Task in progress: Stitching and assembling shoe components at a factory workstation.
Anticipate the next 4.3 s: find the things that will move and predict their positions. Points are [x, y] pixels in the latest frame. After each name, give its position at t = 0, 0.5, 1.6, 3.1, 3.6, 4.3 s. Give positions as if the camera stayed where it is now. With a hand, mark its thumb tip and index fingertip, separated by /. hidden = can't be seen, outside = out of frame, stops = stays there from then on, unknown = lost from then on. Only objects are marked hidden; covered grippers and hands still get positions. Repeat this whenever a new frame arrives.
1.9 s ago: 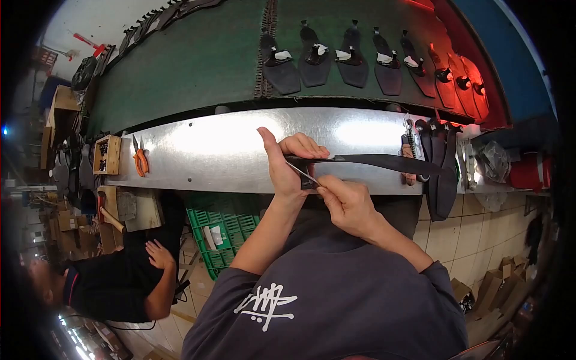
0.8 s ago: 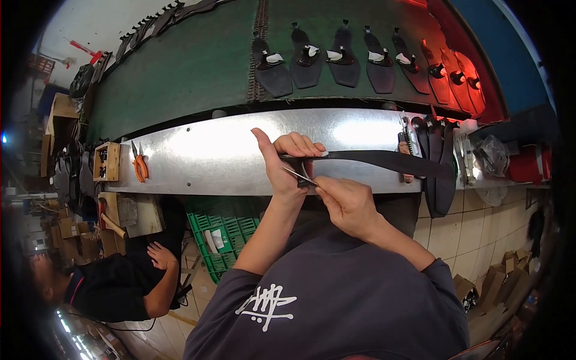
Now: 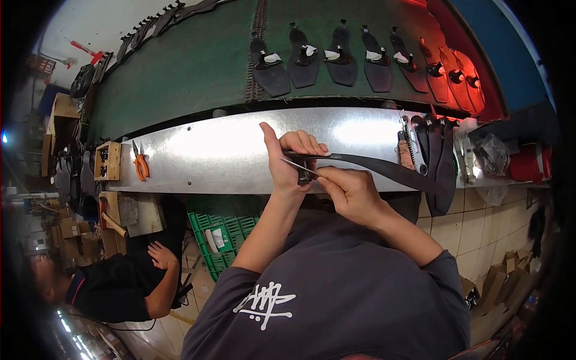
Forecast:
metal awl with wooden handle: [316, 174] [320, 180] [338, 192] [334, 159] [337, 161] [338, 167]
black shoe sole with attached heel: [367, 163] [344, 122] [283, 131] [294, 210] [291, 215] [294, 218]
left hand: [259, 128]/[297, 155] [242, 134]/[280, 148] [288, 162]/[308, 183] [317, 131]/[329, 140] [318, 141]/[328, 149] [315, 144]/[326, 155]
right hand: [325, 179]/[321, 172] [319, 190]/[316, 161] [346, 196]/[337, 167] [342, 165]/[336, 133] [345, 165]/[338, 138] [347, 173]/[336, 147]

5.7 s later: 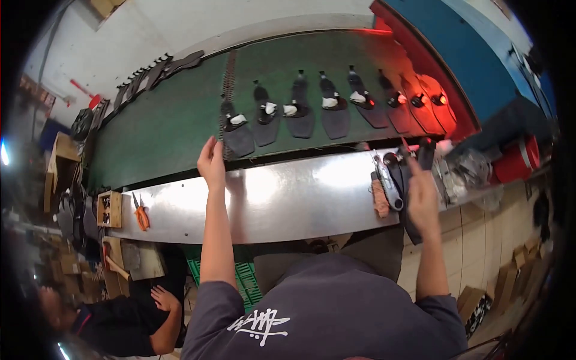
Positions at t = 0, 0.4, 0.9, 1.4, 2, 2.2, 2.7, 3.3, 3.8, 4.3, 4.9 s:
metal awl with wooden handle: [375, 184] [357, 179] [369, 193] stops
black shoe sole with attached heel: [423, 171] [420, 195] stops
black shoe sole: [236, 131] [236, 131] [248, 175] [349, 204] [331, 234] [331, 234] [332, 234] [327, 242] [321, 242] [330, 235] [328, 237]
black shoe heel with white patch: [235, 121] [243, 123] [244, 138] [304, 221] [301, 224] [302, 224] [304, 226] [301, 234] [309, 238] [310, 225] [307, 227]
left hand: [221, 144]/[216, 140] [239, 126]/[232, 122] [239, 151]/[234, 139] [299, 225]/[300, 208] [298, 233]/[298, 214] [299, 233]/[299, 214] [302, 236]/[302, 217] [293, 243]/[298, 225] [297, 245]/[307, 228] unknown
right hand: [410, 181]/[412, 167] [360, 185]/[356, 167] [347, 186]/[343, 171] [340, 228]/[357, 206] [331, 250]/[329, 220] [332, 248]/[328, 221] [332, 246]/[327, 220] [329, 252]/[323, 224] [327, 251]/[320, 229] [328, 239]/[324, 229] [327, 249]/[321, 238]

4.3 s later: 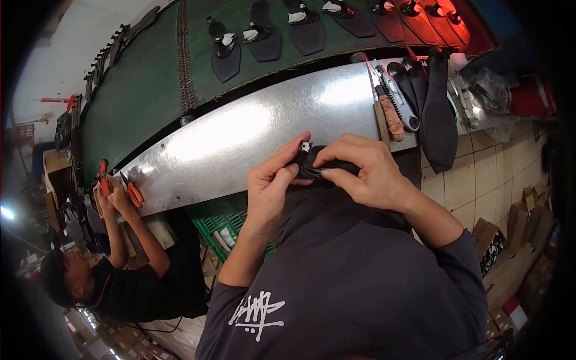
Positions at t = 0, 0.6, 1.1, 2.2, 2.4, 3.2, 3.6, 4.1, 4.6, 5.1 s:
metal awl with wooden handle: [378, 108] [378, 108] [378, 108] [378, 108] [378, 108] [378, 108] [349, 93] [303, 167] [304, 176] [304, 166]
black shoe sole: [335, 167] [332, 170] [332, 168] [319, 176] [319, 177] [274, 112] [275, 113] [306, 90] [332, 128] [317, 141]
black shoe heel with white patch: [306, 157] [302, 160] [305, 156] [306, 182] [304, 183] [237, 168] [254, 169] [280, 170] [270, 168] [259, 171]
right hand: [332, 173]/[325, 161] [333, 186]/[323, 173] [332, 183]/[329, 171] [330, 174]/[338, 172] [331, 175]/[339, 170] [353, 103]/[357, 79] [356, 105]/[350, 86] [318, 171]/[300, 144] [314, 182]/[300, 156] [317, 171]/[310, 168]

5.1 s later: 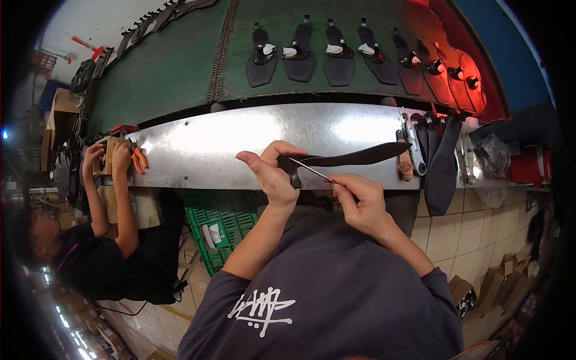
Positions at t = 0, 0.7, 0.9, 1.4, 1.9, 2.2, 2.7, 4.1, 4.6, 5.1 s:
metal awl with wooden handle: [328, 179] [324, 175] [324, 175] [306, 197] [373, 130] [376, 124] [391, 141] stops
black shoe sole: [351, 158] [247, 116] [263, 102] [264, 98] [183, 125] [177, 136] [177, 136] hidden hidden hidden
black shoe heel with white patch: [292, 171] [303, 170] [306, 169] [284, 161] [206, 173] [173, 178] [173, 178] hidden hidden hidden
black shoe sole: [261, 61] [261, 61] [261, 61] [261, 61] [261, 61] [261, 61] [290, 105] [349, 184] [344, 190] [340, 189]
black shoe heel with white patch: [265, 52] [265, 52] [265, 52] [265, 52] [265, 52] [257, 53] [282, 79] [316, 169] [318, 180] [326, 186]
left hand: [233, 157]/[296, 158] [276, 130]/[303, 138] [259, 133]/[304, 139] [236, 126]/[278, 135] [177, 119]/[166, 118] [261, 60]/[243, 52] [274, 91]/[273, 80] [312, 184]/[315, 159] [306, 193]/[318, 170] [309, 196]/[329, 177]
right hand: [336, 187]/[331, 183] [332, 182]/[335, 182] [330, 183]/[335, 185] [323, 198]/[322, 195] [380, 148]/[378, 127] [379, 147]/[378, 125] [368, 140]/[360, 126] [353, 199]/[349, 168] [351, 202]/[346, 172] [347, 205]/[344, 178]

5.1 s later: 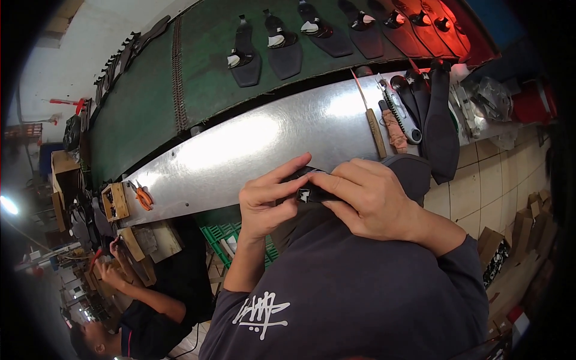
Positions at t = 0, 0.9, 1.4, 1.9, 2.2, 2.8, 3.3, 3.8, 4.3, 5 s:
metal awl with wooden handle: [372, 117] [372, 117] [372, 117] [372, 117] [372, 117] [372, 117] [372, 117] [372, 117] [325, 129] [319, 165]
black shoe sole: [322, 187] [327, 182] [331, 183] [323, 182] [315, 184] [311, 189] [314, 190] [317, 169] [274, 135] [303, 134]
black shoe heel with white patch: [305, 189] [306, 174] [308, 171] [302, 170] [294, 181] [300, 196] [299, 198] [265, 195] [264, 188] [286, 191]
left hand: [293, 200]/[306, 178] [299, 185]/[308, 157] [298, 182]/[309, 156] [303, 176]/[304, 151] [290, 165]/[301, 154] [303, 184]/[311, 170] [309, 181]/[312, 180] [266, 177]/[272, 170] [257, 167]/[267, 163] [274, 157]/[289, 161]
right hand: [333, 203]/[319, 177] [333, 195]/[325, 186] [330, 198]/[328, 185] [323, 199]/[324, 190] [324, 199]/[319, 189] [327, 188]/[336, 183] [324, 192]/[329, 179] [344, 134]/[344, 115] [344, 146]/[331, 131] [327, 175]/[314, 160]

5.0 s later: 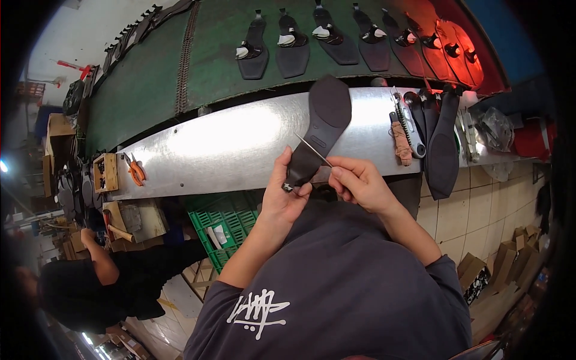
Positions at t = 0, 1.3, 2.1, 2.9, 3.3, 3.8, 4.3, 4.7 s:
metal awl with wooden handle: [328, 163] [318, 174] [314, 183] [318, 170] [321, 164] [319, 168] [356, 121] [370, 110]
black shoe sole: [322, 128] [234, 102] [279, 116] [243, 152] [247, 148] [244, 143] [178, 143] [178, 143]
black shoe heel with white patch: [292, 184] [284, 176] [289, 163] [322, 158] [321, 162] [316, 163] [185, 179] [185, 179]
left hand: [284, 149]/[298, 154] [256, 133]/[281, 143] [249, 130]/[295, 130] [312, 168]/[296, 137] [308, 170]/[293, 138] [301, 167]/[289, 141] [168, 161]/[167, 156] [242, 59]/[215, 63]
right hand: [335, 174]/[323, 158] [327, 183]/[325, 179] [320, 192]/[310, 179] [325, 177]/[321, 138] [329, 173]/[319, 143] [326, 173]/[314, 151] [360, 134]/[351, 116] [378, 121]/[373, 103]

